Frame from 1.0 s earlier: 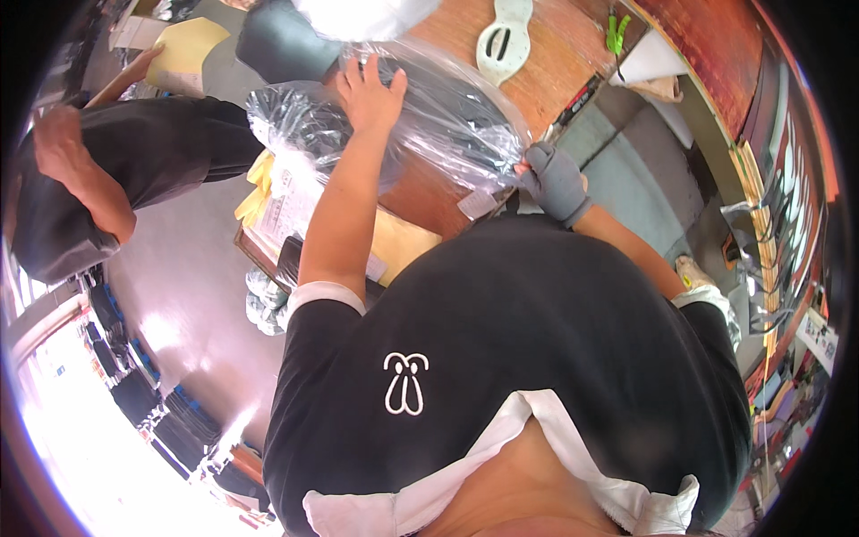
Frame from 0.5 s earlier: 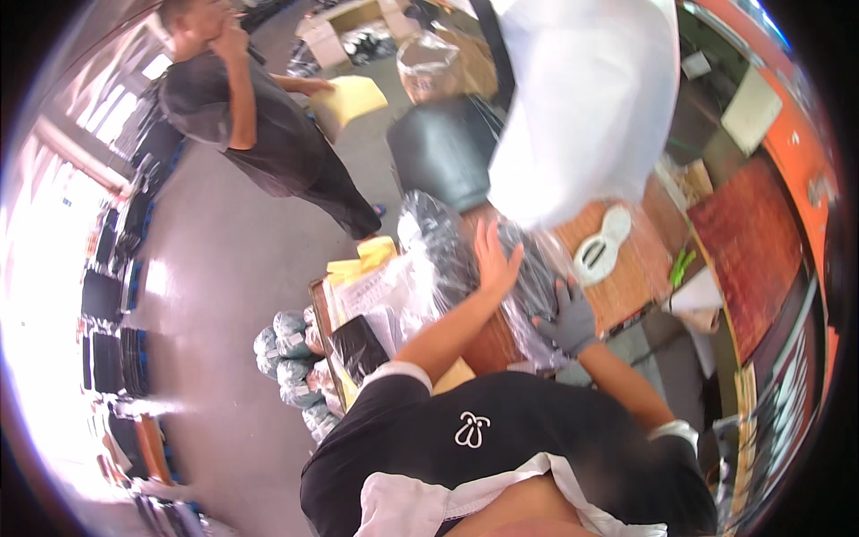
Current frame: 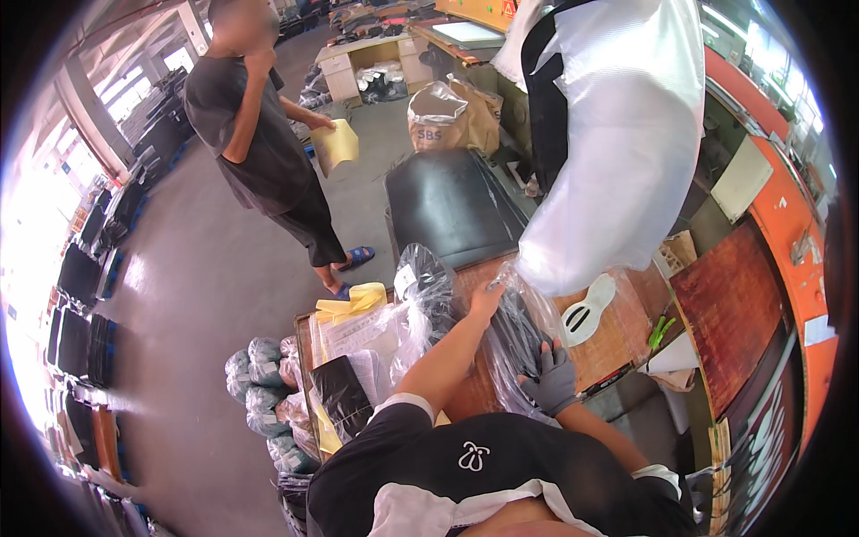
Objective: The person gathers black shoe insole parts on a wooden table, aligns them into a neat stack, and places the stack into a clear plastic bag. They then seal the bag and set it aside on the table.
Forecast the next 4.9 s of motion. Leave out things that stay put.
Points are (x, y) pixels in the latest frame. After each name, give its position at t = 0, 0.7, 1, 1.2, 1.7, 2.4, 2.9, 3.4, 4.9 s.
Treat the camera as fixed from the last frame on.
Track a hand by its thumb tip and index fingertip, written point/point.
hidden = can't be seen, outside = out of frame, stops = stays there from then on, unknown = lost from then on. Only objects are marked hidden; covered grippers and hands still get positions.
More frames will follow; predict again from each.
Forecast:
left hand: (502, 284)/(497, 281) (478, 277)/(476, 277) (485, 259)/(480, 250) (517, 300)/(509, 277) (438, 324)/(477, 317) (474, 333)/(511, 339) (492, 346)/(521, 353) (498, 355)/(523, 360) (499, 347)/(499, 342)
right hand: (521, 380)/(548, 345) (519, 380)/(536, 347) (508, 369)/(519, 335) (509, 368)/(518, 336) (622, 296)/(570, 283) (644, 309)/(591, 294) (636, 324)/(595, 312) (633, 333)/(589, 320) (513, 355)/(525, 323)

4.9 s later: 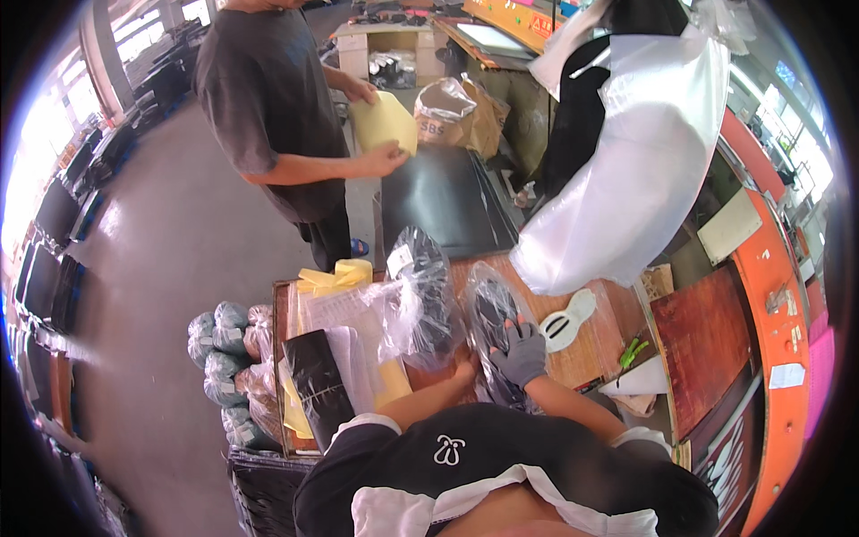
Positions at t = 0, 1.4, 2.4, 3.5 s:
clear plastic bag: (501, 332) (532, 358) (554, 342) (550, 369)
stack of black insole parts: (502, 336) (523, 358) (542, 343) (540, 365)
left hand: (474, 345)/(474, 340) (475, 334)/(479, 343) (512, 320)/(511, 324) (512, 328)/(521, 340)
right hand: (494, 352)/(510, 322) (551, 334)/(553, 316) (582, 319)/(568, 320) (571, 326)/(562, 326)

